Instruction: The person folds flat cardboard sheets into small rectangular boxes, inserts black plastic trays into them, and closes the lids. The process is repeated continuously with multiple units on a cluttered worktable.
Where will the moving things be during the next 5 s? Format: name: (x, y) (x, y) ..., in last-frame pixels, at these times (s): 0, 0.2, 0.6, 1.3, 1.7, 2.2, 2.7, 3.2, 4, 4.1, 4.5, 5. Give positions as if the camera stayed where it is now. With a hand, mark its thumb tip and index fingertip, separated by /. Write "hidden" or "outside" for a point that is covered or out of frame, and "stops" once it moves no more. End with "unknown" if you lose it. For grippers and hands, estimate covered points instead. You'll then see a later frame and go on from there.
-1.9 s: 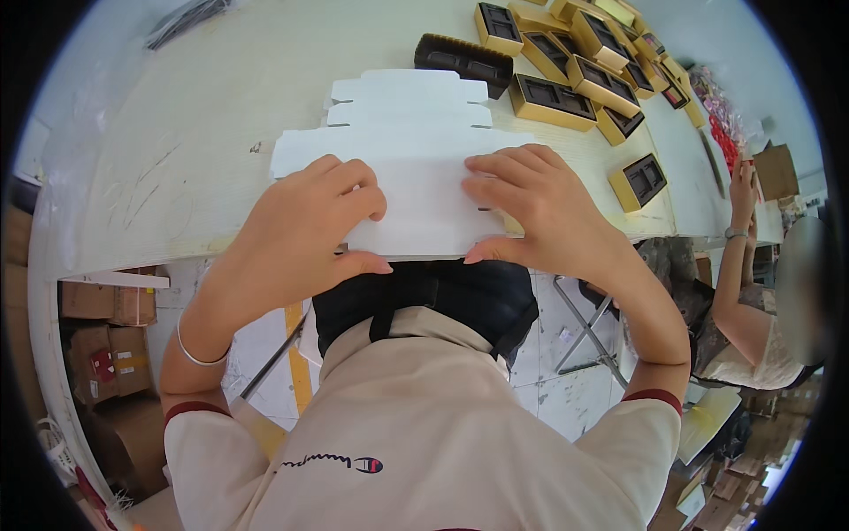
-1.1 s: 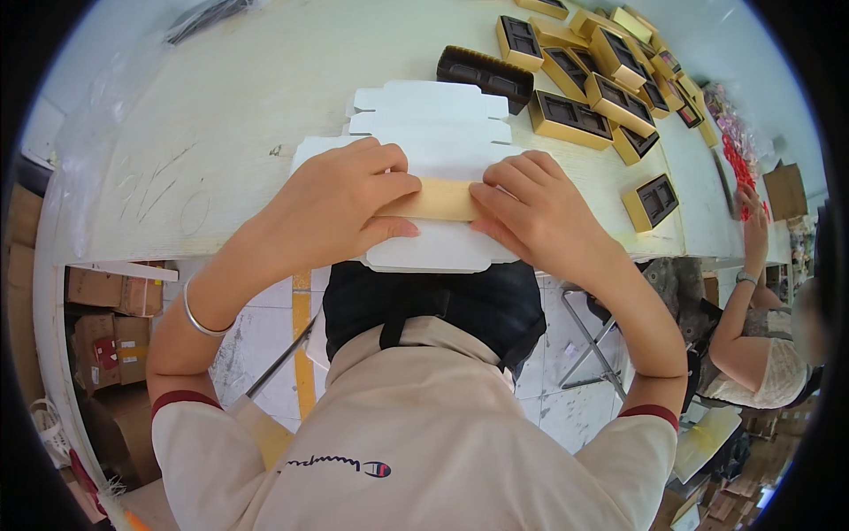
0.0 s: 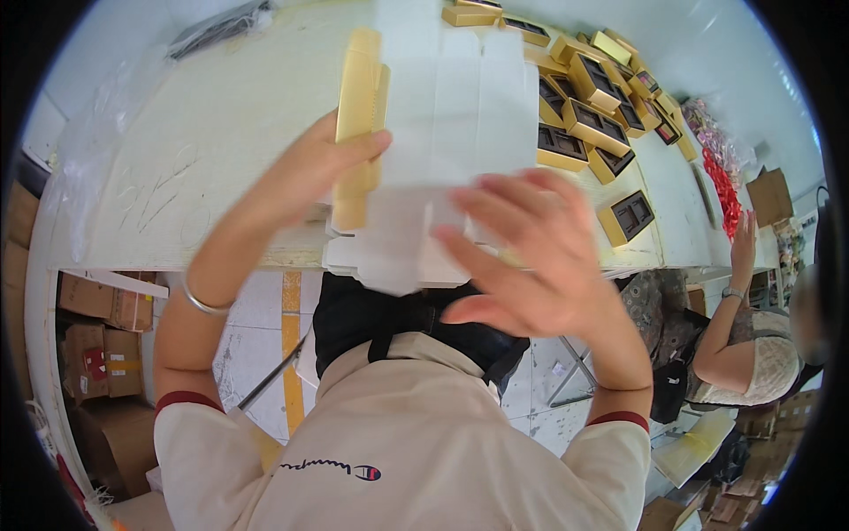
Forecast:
gold and white cardboard box: (431, 139) (407, 210) (426, 183) (427, 168) (418, 176) (414, 198) (418, 206) (421, 201) (420, 208) (419, 207) (418, 203) (432, 218)
left hand: (390, 142)/(386, 145) (390, 185)/(388, 169) (413, 247)/(416, 209) (395, 194)/(405, 175) (391, 155)/(381, 146) (376, 172)/(414, 133) (398, 277)/(413, 239) (424, 258)/(422, 245) (416, 264)/(420, 257) (414, 256)/(413, 257) (421, 237)/(419, 216) (392, 269)/(396, 256)
right hand: (454, 275)/(452, 217) (503, 260)/(493, 235) (450, 211)/(456, 197) (459, 201)/(449, 188) (454, 207)/(440, 195) (469, 227)/(462, 205) (428, 256)/(442, 244) (441, 262)/(446, 244) (434, 329)/(450, 286) (436, 294)/(450, 271) (440, 262)/(435, 232) (464, 245)/(454, 221)

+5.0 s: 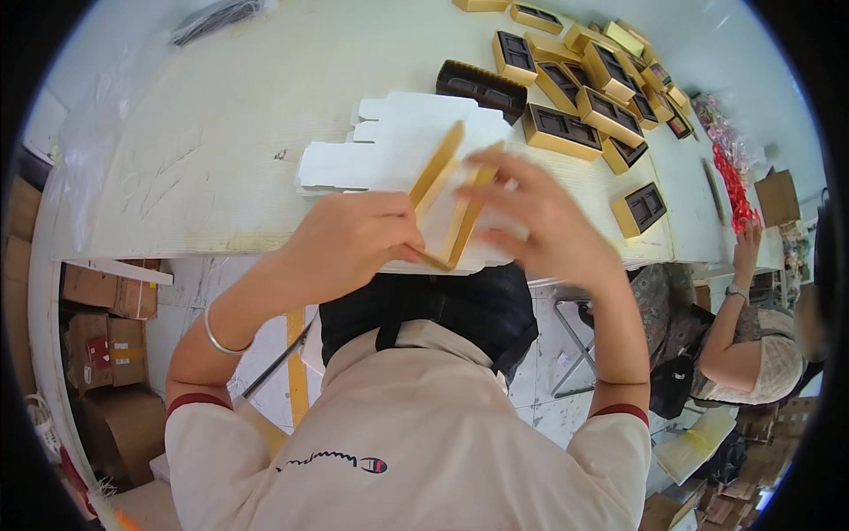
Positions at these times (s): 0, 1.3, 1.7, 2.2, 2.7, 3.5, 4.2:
gold and white cardboard box: (448, 202) (440, 180) (439, 200) (437, 189) (439, 190) (442, 193) (445, 195)
black plastic tray: (482, 88) (482, 88) (482, 88) (482, 88) (482, 88) (486, 89) (539, 141)
left hand: (405, 253)/(410, 240) (439, 249)/(441, 237) (430, 269)/(433, 258) (431, 237)/(431, 215) (419, 258)/(413, 242) (393, 238)/(398, 163) (396, 232)/(409, 151)
right hand: (480, 231)/(471, 205) (459, 250)/(472, 239) (465, 319)/(458, 279) (459, 261)/(453, 228) (469, 260)/(452, 240) (519, 117)/(516, 100) (593, 107)/(562, 100)

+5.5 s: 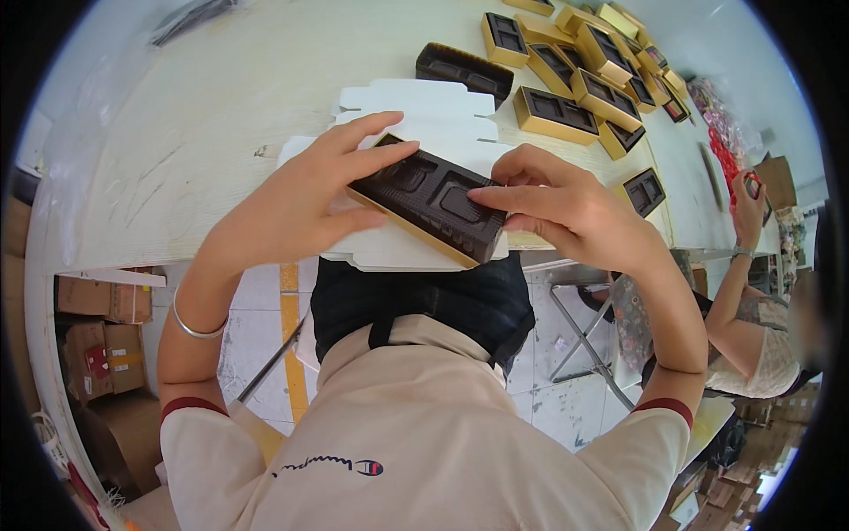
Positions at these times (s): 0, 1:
left hand: (378, 233)/(415, 148) (385, 230)/(440, 168)
right hand: (501, 240)/(482, 193) (446, 284)/(473, 210)

